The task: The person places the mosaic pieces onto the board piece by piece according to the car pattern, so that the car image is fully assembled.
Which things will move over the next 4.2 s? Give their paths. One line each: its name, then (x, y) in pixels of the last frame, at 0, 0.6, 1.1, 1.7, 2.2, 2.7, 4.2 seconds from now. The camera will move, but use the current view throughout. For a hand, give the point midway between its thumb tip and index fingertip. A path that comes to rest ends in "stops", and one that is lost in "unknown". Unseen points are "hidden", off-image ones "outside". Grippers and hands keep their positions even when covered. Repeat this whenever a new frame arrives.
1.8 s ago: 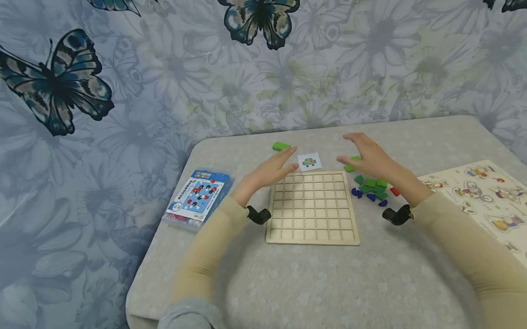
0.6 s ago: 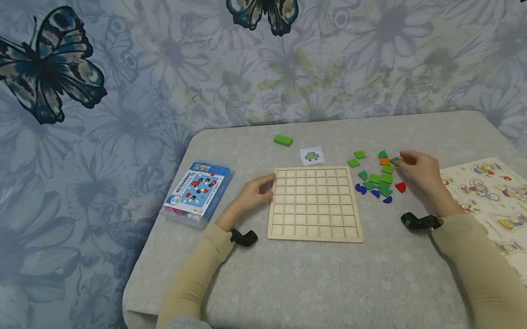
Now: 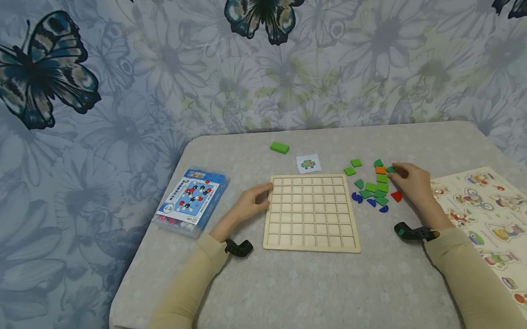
dark green quarter-circle tile: (390, 170) (390, 170) (366, 164) (328, 184) (318, 194) (318, 197) (318, 199)
right hand: (385, 168) (384, 167) (358, 164) (321, 184) (310, 193) (310, 196) (376, 163)

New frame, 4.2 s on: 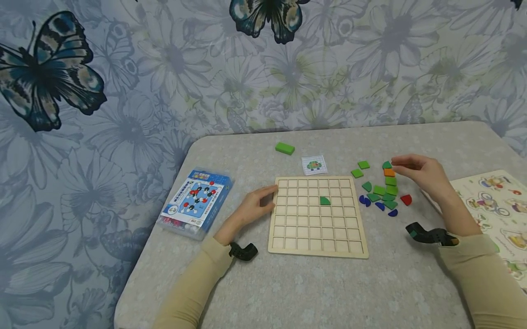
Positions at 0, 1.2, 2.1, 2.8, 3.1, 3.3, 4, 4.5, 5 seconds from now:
light green square tile: (390, 181) (390, 182) (388, 177) (332, 180) (314, 188) (310, 192) (313, 201) stops
right hand: (385, 164) (385, 181) (383, 177) (330, 179) (309, 188) (305, 192) (307, 200) (308, 194) (356, 153)

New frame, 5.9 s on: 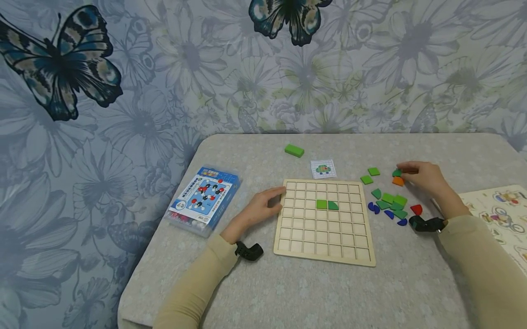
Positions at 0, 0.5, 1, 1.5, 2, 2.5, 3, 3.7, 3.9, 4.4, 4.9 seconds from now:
dark green quarter-circle tile: (397, 173) (393, 168) (347, 176) (311, 195) (310, 204) stops
right hand: (392, 171) (388, 166) (342, 174) (306, 194) (304, 202) (304, 203) (303, 202) (361, 177) (371, 182) (369, 191) (361, 189)

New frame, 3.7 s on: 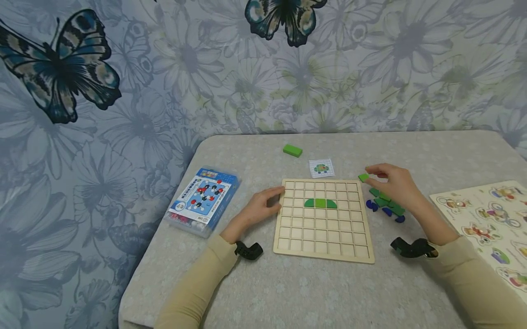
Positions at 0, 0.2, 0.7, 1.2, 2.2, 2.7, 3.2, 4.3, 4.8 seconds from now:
dark green quarter-circle tile: (374, 192) (374, 192) (374, 191) (369, 187) (343, 214) stops
red quarter-circle tile: (414, 206) (414, 206) (414, 206) (414, 206) (414, 206) (414, 206) (414, 206) (349, 199) (331, 211)
right hand: (358, 175) (369, 180) (367, 189) (359, 187) (333, 214) (377, 179) (409, 200) (338, 200) (319, 213)

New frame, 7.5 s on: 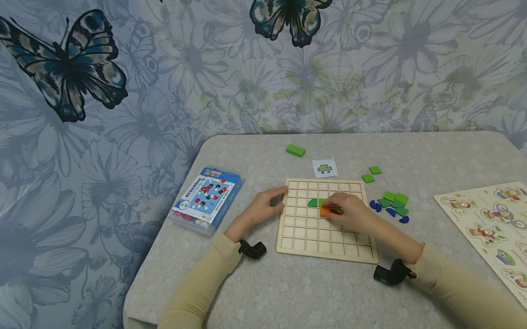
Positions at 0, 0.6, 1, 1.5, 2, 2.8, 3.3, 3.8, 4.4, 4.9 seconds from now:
dark green quarter-circle tile: (385, 203) (385, 203) (384, 203) (384, 202) (377, 193) (321, 197) (364, 187) (375, 189) stops
right hand: (316, 211) (315, 212) (349, 193) (372, 203) (365, 195) (312, 196) (355, 184) (368, 187) (396, 184) (396, 193)

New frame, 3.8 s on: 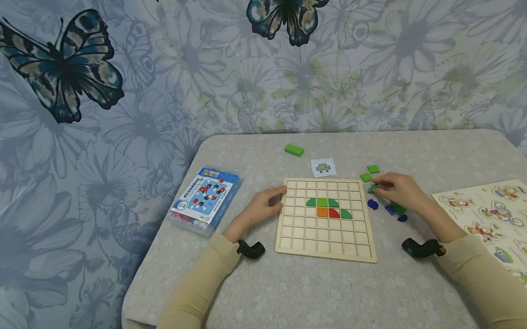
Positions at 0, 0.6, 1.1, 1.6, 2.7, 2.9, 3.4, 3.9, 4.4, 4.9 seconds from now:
dark green quarter-circle tile: (373, 188) (372, 190) (372, 190) (372, 190) (372, 190) (372, 190) (372, 190) (372, 190) (372, 190) (333, 187)
light green square tile: (399, 197) (399, 197) (399, 194) (392, 185) (311, 210) stops
right hand: (366, 186) (395, 183) (395, 192) (385, 186) (302, 211) (302, 211) (305, 208) (362, 181) (366, 188) (328, 187)

